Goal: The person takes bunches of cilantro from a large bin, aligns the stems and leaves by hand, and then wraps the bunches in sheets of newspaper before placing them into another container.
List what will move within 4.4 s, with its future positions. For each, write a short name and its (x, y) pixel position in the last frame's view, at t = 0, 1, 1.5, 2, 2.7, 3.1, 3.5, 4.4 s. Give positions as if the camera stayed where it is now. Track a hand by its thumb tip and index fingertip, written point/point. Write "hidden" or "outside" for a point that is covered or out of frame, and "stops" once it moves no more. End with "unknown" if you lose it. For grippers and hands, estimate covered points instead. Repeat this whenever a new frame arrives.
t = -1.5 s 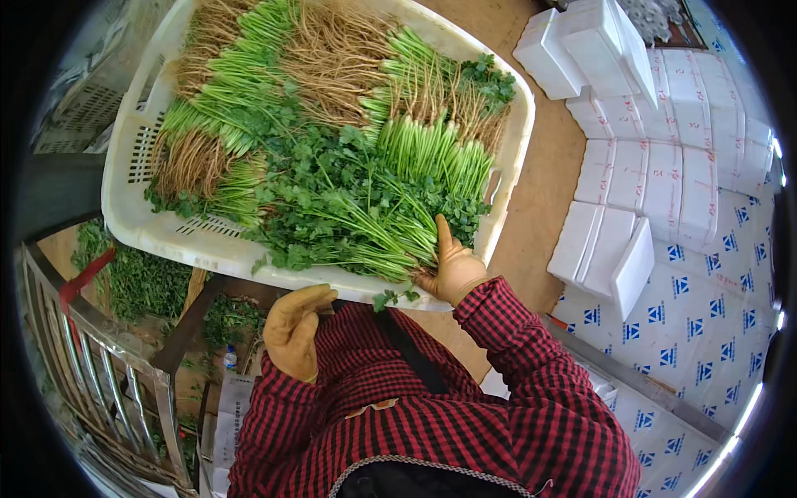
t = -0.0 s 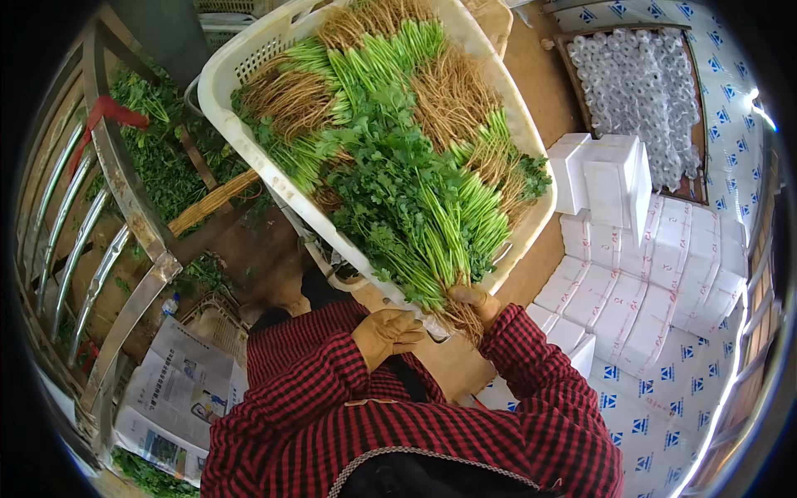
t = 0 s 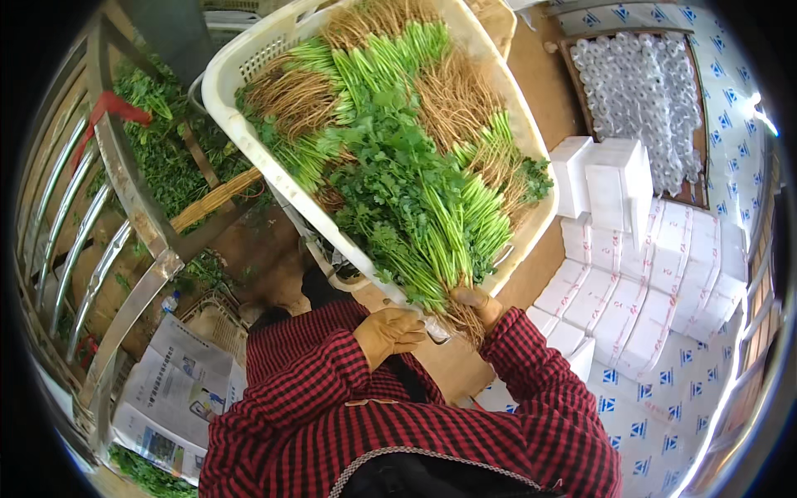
large cilantro bunch with roots: (426, 243) (352, 235) (340, 244) (336, 241) (364, 224) (192, 252) (45, 238) (52, 267)
left hand: (410, 310)/(416, 312) (379, 325)/(390, 291) (351, 343)/(360, 322) (330, 347)/(347, 332) (385, 326)/(396, 316) (235, 450)/(241, 385) (76, 306)/(83, 290) (97, 315)/(104, 302)
right hand: (453, 291)/(431, 286) (367, 320)/(393, 277) (362, 379)/(395, 292) (390, 279)/(407, 259) (424, 276)/(420, 264) (347, 305)/(331, 266) (108, 200)/(118, 168) (73, 231)/(88, 209)

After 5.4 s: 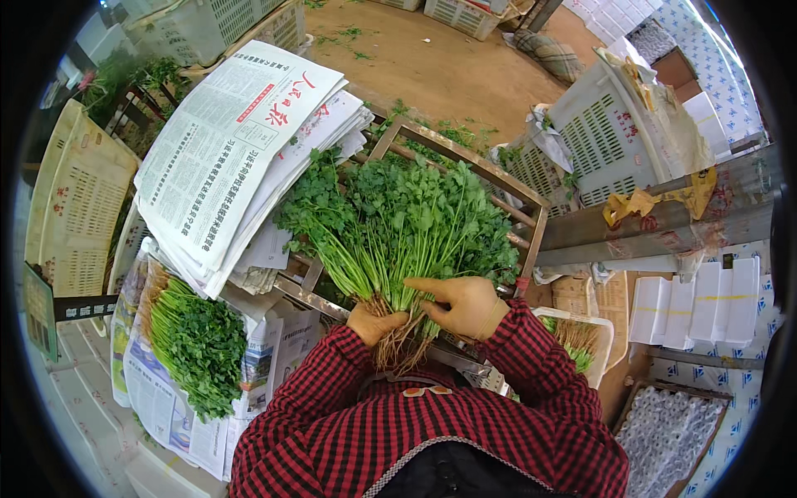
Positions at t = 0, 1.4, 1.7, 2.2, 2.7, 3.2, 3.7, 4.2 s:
large cilantro bunch with roots: (398, 243) (400, 242) (396, 241) (394, 234) (401, 241) (397, 243) (408, 245) (529, 191)
left hand: (405, 313)/(396, 286) (391, 300)/(388, 283) (362, 277)/(380, 271) (390, 296)/(391, 279) (392, 335)/(378, 306) (340, 310)/(344, 285) (346, 314)/(343, 290) (340, 282)/(338, 261)
right hand: (425, 304)/(409, 280) (445, 332)/(424, 305) (398, 308)/(366, 304) (390, 307)/(359, 301) (385, 314)/(370, 300) (383, 318)/(373, 307) (410, 324)/(403, 316) (623, 179)/(616, 167)

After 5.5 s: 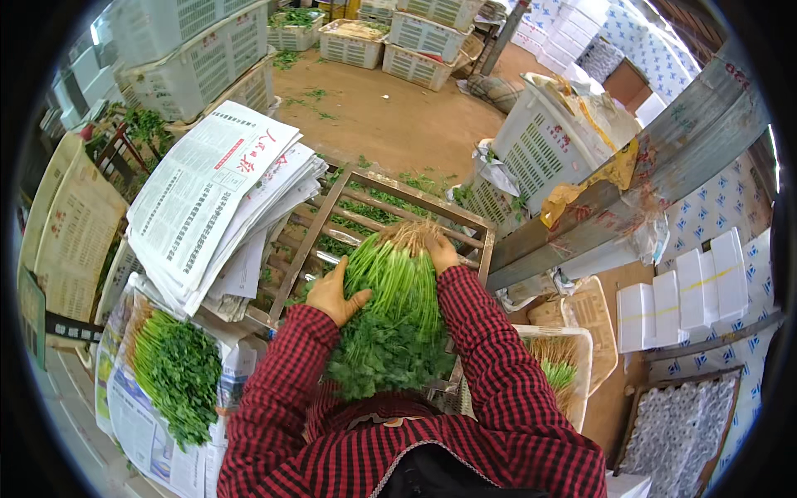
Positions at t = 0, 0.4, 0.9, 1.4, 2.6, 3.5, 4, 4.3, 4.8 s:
small cilantro leaf scrap: hidden hidden hidden hidden hidden hidden (463, 265) (509, 240) hidden
left hand: (371, 293)/(341, 257) (368, 303)/(340, 261) (334, 286)/(317, 243) (393, 303)/(401, 275) (410, 272)/(429, 263) (410, 272)/(428, 263) (423, 313)/(434, 293) stops
right hand: (425, 236)/(432, 234) (415, 309)/(445, 280) (425, 309)/(454, 270) (420, 273)/(428, 271) (441, 298)/(443, 287) (441, 295)/(445, 296) (482, 256)/(474, 259) (532, 224)/(517, 228) (464, 269)/(472, 255)

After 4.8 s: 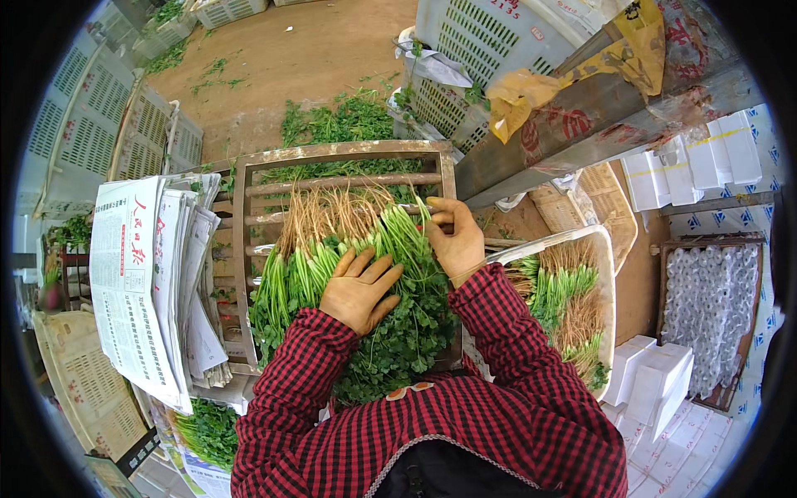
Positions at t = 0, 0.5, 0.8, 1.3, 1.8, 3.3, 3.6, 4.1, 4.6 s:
cilantro sprig: hidden hidden (432, 242) (468, 157) hidden hidden hidden hidden hidden
left hand: (393, 298)/(399, 266) (391, 289)/(395, 259) (393, 244)/(405, 219) (391, 248)/(401, 226) (394, 263)/(407, 239) (426, 304)/(428, 275) (406, 296)/(397, 262) (406, 292)/(397, 264) (377, 219)/(388, 193)
right hand: (428, 223)/(433, 199) (416, 232)/(416, 222) (428, 239)/(421, 233) (478, 138)/(499, 102) (428, 233)/(429, 229) (388, 221)/(405, 210) (386, 230)/(406, 207) (400, 213)/(406, 212) (394, 215)/(403, 207)

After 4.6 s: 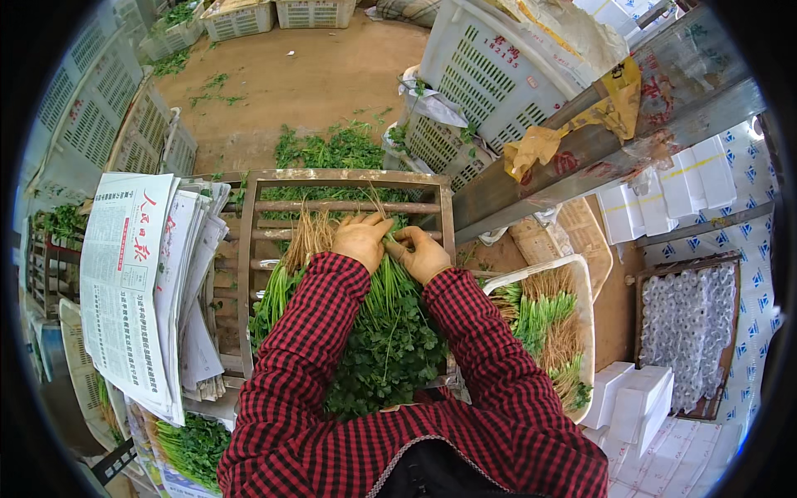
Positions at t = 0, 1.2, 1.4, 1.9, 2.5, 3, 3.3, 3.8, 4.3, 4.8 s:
large cilantro bunch with roots: (371, 299) (371, 299) (371, 299) (348, 306) (326, 305) (317, 308) (320, 304) (321, 309) (348, 306) (357, 337)
cilantro sprig: hidden (506, 212) (430, 185) hidden hidden hidden hidden hidden hidden hidden
left hand: (378, 244)/(390, 220) (380, 243)/(391, 237) (379, 242)/(390, 234) (312, 296)/(282, 258) (308, 307)/(283, 267) (307, 299)/(279, 258) (318, 298)/(286, 251) (306, 299)/(283, 259) (346, 305)/(321, 260) (354, 313)/(327, 268)
right hand: (394, 241)/(401, 235) (493, 201)/(491, 179) (430, 257)/(445, 226) (384, 290)/(399, 254) (352, 255)/(363, 215) (352, 278)/(353, 242) (354, 277)/(355, 240) (358, 268)/(366, 226) (355, 253)/(372, 224) (325, 255)/(322, 241)

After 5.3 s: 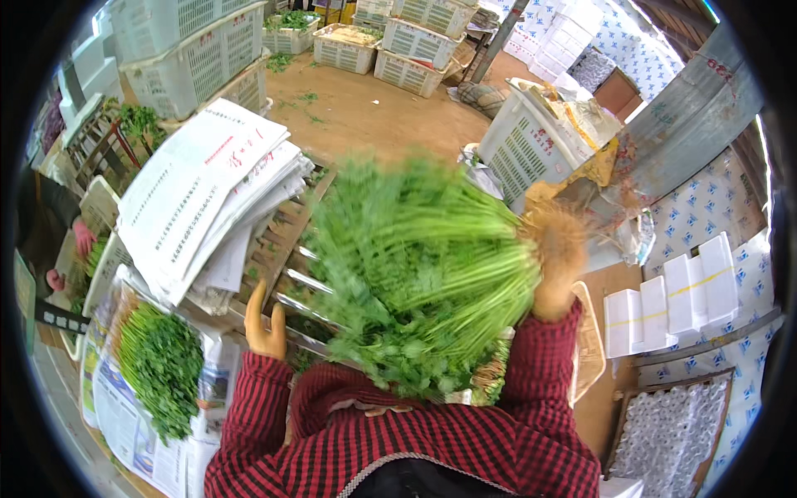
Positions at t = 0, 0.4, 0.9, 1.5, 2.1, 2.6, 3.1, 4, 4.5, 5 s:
large cilantro bunch with roots: (430, 268) (394, 254) (405, 285) (281, 413) (290, 400) outside (155, 419) (155, 421) (158, 410) (158, 410)
left hand: (278, 312)/(262, 282) (296, 291)/(290, 276) (294, 291)/(287, 276) (293, 433)/(276, 419) (288, 485)/(287, 475) outside/(157, 454) (154, 429)/(122, 421) (155, 437)/(133, 428) (139, 396)/(130, 380) (142, 386)/(116, 365)
right hand: (518, 227)/(508, 221) (466, 206)/(472, 200) (504, 262)/(513, 243) (305, 431)/(338, 389) (325, 414)/(329, 389) (151, 466)/(149, 453) (104, 378)/(109, 363) (166, 409)/(144, 385) (169, 442)/(152, 424) (462, 455)/(468, 447)

